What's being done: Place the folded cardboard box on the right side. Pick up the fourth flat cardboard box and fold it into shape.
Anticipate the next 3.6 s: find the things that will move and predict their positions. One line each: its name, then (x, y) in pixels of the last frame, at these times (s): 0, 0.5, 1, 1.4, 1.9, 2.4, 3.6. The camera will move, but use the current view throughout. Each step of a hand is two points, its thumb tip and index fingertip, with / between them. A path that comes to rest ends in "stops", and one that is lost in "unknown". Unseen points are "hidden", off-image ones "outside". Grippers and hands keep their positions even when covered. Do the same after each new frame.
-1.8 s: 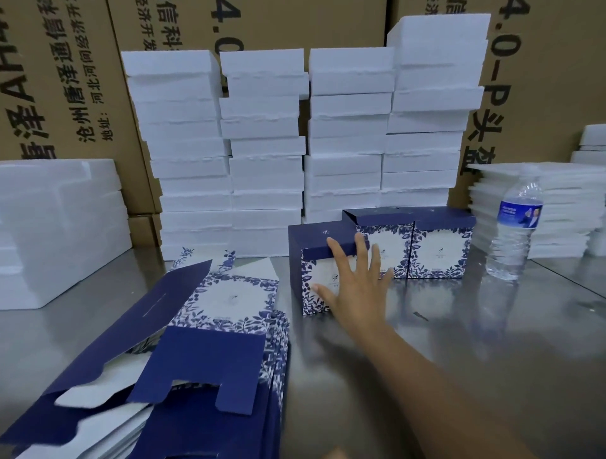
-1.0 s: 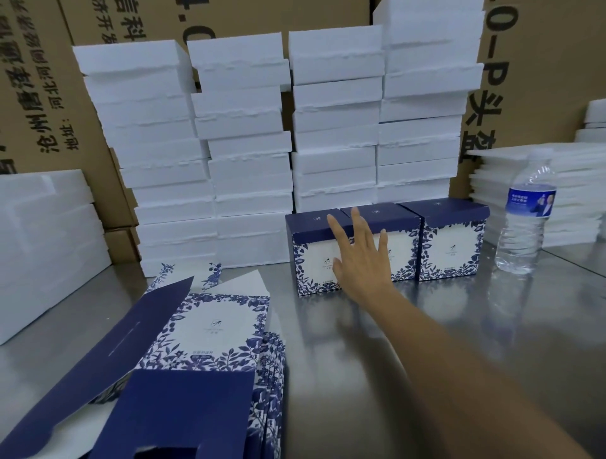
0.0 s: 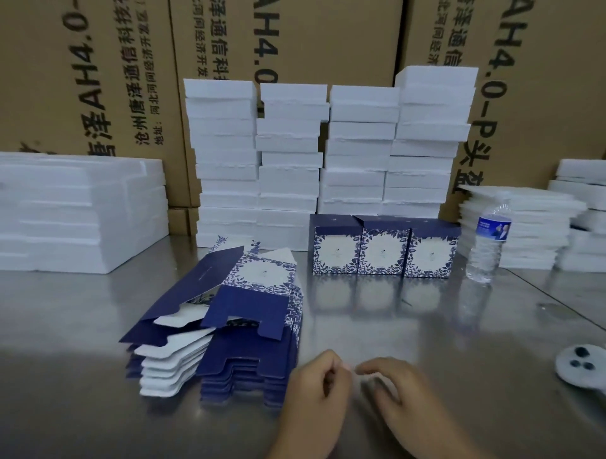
navy floral folding carton with flaps: (232, 284) (224, 290) (241, 287) (304, 316) (344, 304) (348, 307) (345, 363)
left hand: (345, 358)/(337, 388) (230, 314)/(214, 288) (245, 327)/(242, 321) (365, 377)/(355, 376) (263, 313)/(253, 315) (279, 326)/(281, 363) (262, 322)/(267, 351)
right hand: (368, 386)/(350, 377) (379, 397)/(363, 388) (377, 387)/(362, 379) (415, 336)/(381, 350) (423, 350)/(401, 341) (436, 339)/(420, 346) (440, 337)/(432, 366)

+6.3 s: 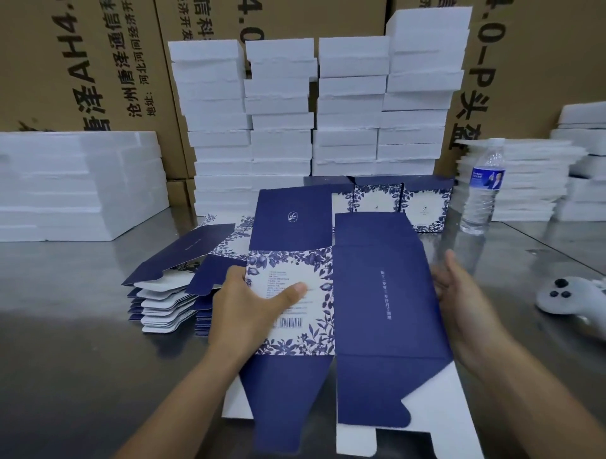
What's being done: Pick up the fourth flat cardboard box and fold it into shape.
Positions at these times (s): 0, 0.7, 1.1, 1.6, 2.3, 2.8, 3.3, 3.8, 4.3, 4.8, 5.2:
navy floral folding carton with flaps: (334, 303) (336, 317) (341, 314) (330, 292) (335, 281) (327, 274) (335, 264) (331, 264) (340, 245) stops
left hand: (304, 282)/(261, 276) (244, 261)/(252, 292) (245, 259)/(259, 291) (237, 258)/(242, 290) (246, 258)/(248, 294) (238, 258)/(248, 291) (251, 259)/(258, 293) (248, 258)/(260, 290) (253, 258)/(275, 282) (271, 260)/(306, 246) (282, 263)/(300, 242)
right hand: (433, 249)/(398, 263) (407, 265)/(409, 299) (413, 270)/(423, 301) (408, 264)/(408, 298) (415, 264)/(414, 297) (412, 267)/(415, 303) (421, 263)/(421, 296) (409, 274)/(402, 308) (421, 265)/(410, 275) (377, 316)/(377, 250) (361, 308)/(382, 246)

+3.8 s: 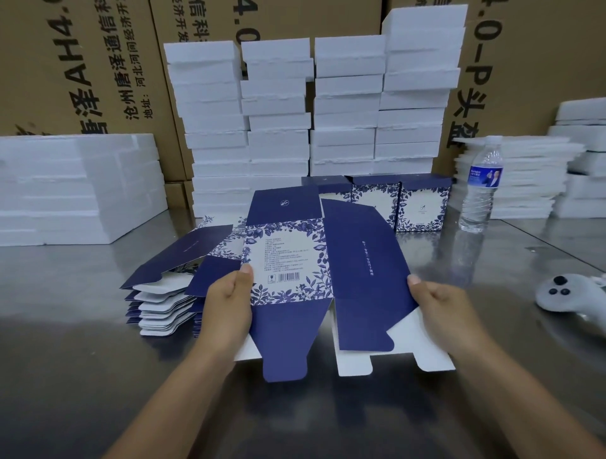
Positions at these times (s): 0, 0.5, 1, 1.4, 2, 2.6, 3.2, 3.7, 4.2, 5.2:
navy floral folding carton with flaps: (329, 265) (337, 245) (336, 242) (336, 242) (339, 253) (364, 257) (327, 268) (337, 260) (336, 267) (342, 248)
left hand: (245, 260)/(258, 291) (251, 260)/(273, 283) (268, 261)/(303, 247) (279, 265)/(297, 243) (322, 299)/(294, 246) (326, 301)/(308, 246) (309, 286)/(281, 242) (298, 275)/(299, 262) (308, 289)/(290, 286) (327, 294)/(303, 278)
right hand: (407, 274)/(401, 308) (419, 264)/(408, 275) (374, 316)/(374, 250) (359, 308)/(380, 245) (384, 278)/(348, 279) (411, 263)/(375, 274) (382, 280)/(342, 290) (365, 283)/(367, 310) (366, 289)/(366, 320) (353, 291)/(354, 322)

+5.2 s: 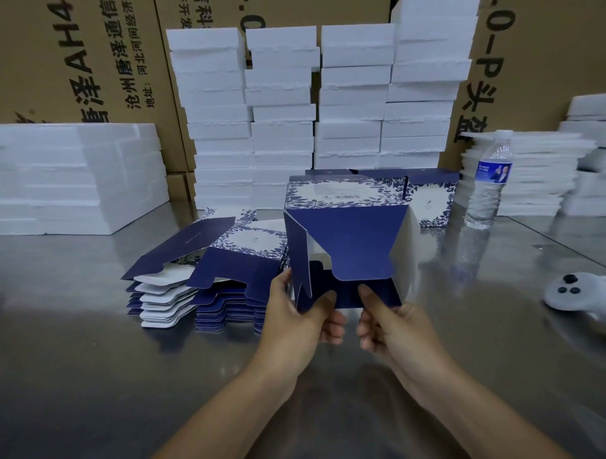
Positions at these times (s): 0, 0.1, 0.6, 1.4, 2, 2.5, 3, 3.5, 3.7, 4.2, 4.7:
navy floral folding carton with flaps: (348, 241) (352, 241) (360, 242) (347, 241) (365, 262) (343, 270) (335, 275) (350, 279) (349, 279) (338, 274) (330, 272)
left hand: (332, 288)/(307, 271) (332, 288)/(308, 271) (344, 296)/(316, 270) (306, 287)/(298, 272) (320, 285)/(306, 290) (345, 293)/(295, 223) (332, 272)/(313, 253) (347, 274)/(319, 247) (334, 275)/(317, 245) (321, 264)/(306, 239) (302, 259)/(295, 237)
right hand: (358, 285)/(359, 318) (353, 287)/(352, 318) (350, 290)/(349, 320) (376, 276)/(374, 313) (386, 276)/(401, 245) (369, 286)/(374, 236) (383, 281)/(382, 276) (396, 271)/(408, 300) (388, 277)/(404, 303) (383, 289)/(401, 312) (368, 293)/(393, 323)

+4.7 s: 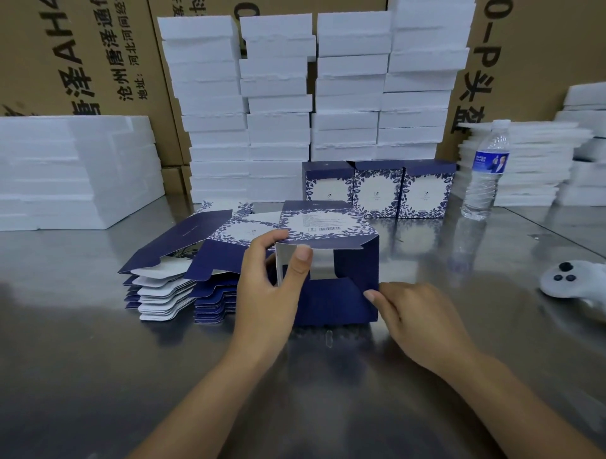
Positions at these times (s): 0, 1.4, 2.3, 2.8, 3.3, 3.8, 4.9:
navy floral folding carton with flaps: (329, 262) (322, 258) (376, 279) (351, 275) (352, 272) (353, 270) (356, 268)
left hand: (301, 248)/(293, 228) (276, 234)/(283, 222) (339, 279)/(333, 261) (312, 259)/(309, 272) (314, 274)/(311, 270) (315, 280)/(307, 296) (314, 317)/(306, 318)
right hand: (367, 283)/(392, 312) (377, 284)/(391, 300) (407, 243)/(394, 255) (392, 255)/(370, 253) (381, 258)/(366, 249) (382, 256)/(366, 248) (387, 252)/(370, 245)

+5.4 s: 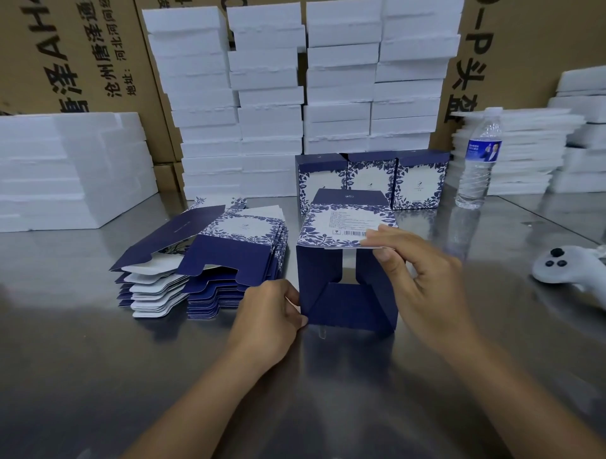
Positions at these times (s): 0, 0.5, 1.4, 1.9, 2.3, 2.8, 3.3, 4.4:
left hand: (303, 312)/(301, 310) (317, 250)/(325, 229) (325, 255)/(330, 246) (316, 256)/(317, 251) (302, 255)/(306, 252) (299, 254)/(305, 253) (293, 253)/(302, 240) (323, 267)/(293, 208)
right hand: (377, 242)/(360, 236) (364, 251)/(365, 257) (355, 255)/(355, 244) (357, 255)/(359, 245) (365, 255)/(363, 245) (381, 244)/(363, 238) (393, 246)/(379, 239) (346, 281)/(378, 229)

